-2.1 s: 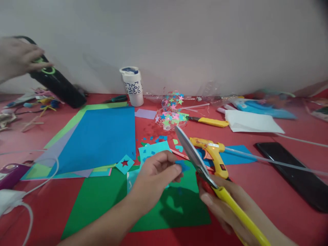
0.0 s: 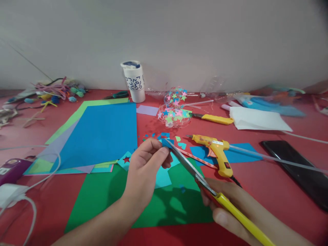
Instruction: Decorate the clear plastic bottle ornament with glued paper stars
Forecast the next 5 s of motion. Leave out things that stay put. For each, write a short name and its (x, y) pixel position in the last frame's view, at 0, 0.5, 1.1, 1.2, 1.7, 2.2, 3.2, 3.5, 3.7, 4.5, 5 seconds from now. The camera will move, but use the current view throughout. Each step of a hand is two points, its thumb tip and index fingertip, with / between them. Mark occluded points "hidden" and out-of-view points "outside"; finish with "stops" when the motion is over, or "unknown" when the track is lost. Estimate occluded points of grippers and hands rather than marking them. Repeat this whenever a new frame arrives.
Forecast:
right hand: (211, 212)/(199, 197) (211, 211)/(200, 190) (209, 209)/(199, 190) (210, 209)/(199, 189) (214, 215)/(201, 196) (210, 209)/(201, 188) (208, 210)/(201, 200) (210, 208)/(209, 210) (209, 207)/(210, 209) (213, 211)/(213, 212) (212, 213)/(219, 215)

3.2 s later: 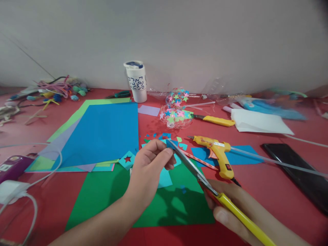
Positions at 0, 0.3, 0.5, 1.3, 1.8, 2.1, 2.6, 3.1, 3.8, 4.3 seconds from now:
yellow and red handled scissors: (210, 189) (209, 189) (208, 187) (211, 187) (211, 189) (211, 190) (211, 190) (215, 178) (232, 175) (231, 175)
small blue paper piece: (170, 144) (169, 145) (168, 143) (170, 144) (171, 145) (171, 145) (171, 145) (193, 177) (206, 185) (207, 184)
left hand: (171, 149)/(168, 157) (170, 148)/(168, 156) (168, 145)/(167, 150) (170, 147)/(170, 157) (171, 148)/(171, 157) (171, 149)/(171, 158) (170, 148)/(171, 157) (191, 174)/(189, 180) (212, 189)/(201, 187) (215, 190)/(201, 187)
right hand: (210, 211)/(202, 201) (212, 209)/(211, 211) (211, 208)/(212, 210) (215, 212)/(215, 213) (214, 214)/(221, 216) (214, 213)/(221, 216) (212, 210)/(214, 215) (200, 188)/(211, 199) (210, 188)/(216, 193) (206, 189)/(213, 195)

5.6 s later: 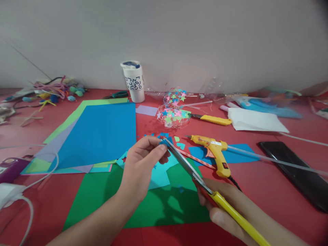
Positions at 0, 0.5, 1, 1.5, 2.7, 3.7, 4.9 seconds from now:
left hand: (165, 145)/(165, 148) (167, 147)/(165, 150) (167, 146)/(166, 150) (167, 147)/(165, 151) (168, 148)/(165, 152) (167, 147)/(165, 152) (167, 148)/(166, 155)
right hand: (207, 212)/(202, 209) (208, 214)/(211, 214) (207, 210)/(210, 211) (208, 213)/(209, 213) (205, 209)/(205, 209) (208, 209)/(210, 214) (201, 204)/(207, 215)

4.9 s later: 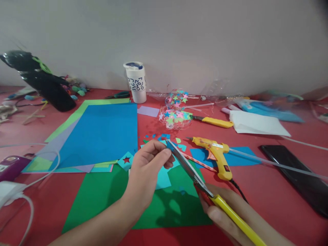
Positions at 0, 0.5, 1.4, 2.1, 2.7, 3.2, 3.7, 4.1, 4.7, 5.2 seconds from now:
yellow and red handled scissors: (207, 191) (207, 190) (218, 187) (227, 177) (210, 192) stops
small blue paper piece: (169, 146) (169, 145) (202, 204) (207, 187) (168, 142) (170, 145) stops
left hand: (170, 149)/(169, 156) (169, 148)/(167, 154) (195, 203)/(198, 208) (211, 191)/(201, 190) (167, 145)/(167, 148) (171, 149)/(170, 153) stops
right hand: (204, 207)/(209, 218) (200, 201)/(210, 215) (204, 197)/(217, 206) (204, 190)/(214, 199) (211, 224)/(206, 212) (214, 215)/(212, 212) (210, 210)/(211, 211) (212, 213)/(212, 210) (210, 210)/(210, 211) (209, 210)/(211, 213)

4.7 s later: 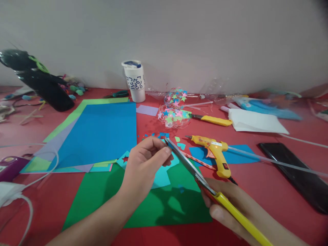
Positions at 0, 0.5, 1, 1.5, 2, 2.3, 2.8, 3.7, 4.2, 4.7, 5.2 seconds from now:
yellow and red handled scissors: (209, 189) (208, 188) (206, 187) (206, 187) (206, 185) (208, 184) (208, 183) (206, 185) (207, 187) (213, 175) (222, 174)
small blue paper piece: (169, 144) (168, 145) (166, 144) (168, 145) (168, 146) (168, 145) (167, 145) (168, 146) (169, 147) (203, 198) (204, 189)
left hand: (170, 148)/(168, 153) (170, 148)/(168, 153) (167, 146)/(166, 149) (170, 148)/(168, 152) (172, 148)/(169, 153) (170, 149)/(167, 152) (170, 148)/(167, 151) (172, 148)/(168, 154) (173, 148)/(168, 154) (198, 199)/(198, 204) (204, 193)/(199, 191)
right hand: (208, 207)/(208, 208) (207, 207)/(210, 210) (205, 208)/(209, 208) (207, 209)/(205, 205) (206, 207)/(203, 207) (207, 206)/(207, 206) (208, 201)/(210, 204) (205, 203)/(210, 209) (201, 197)/(209, 207) (199, 190)/(206, 194) (204, 190)/(210, 193)

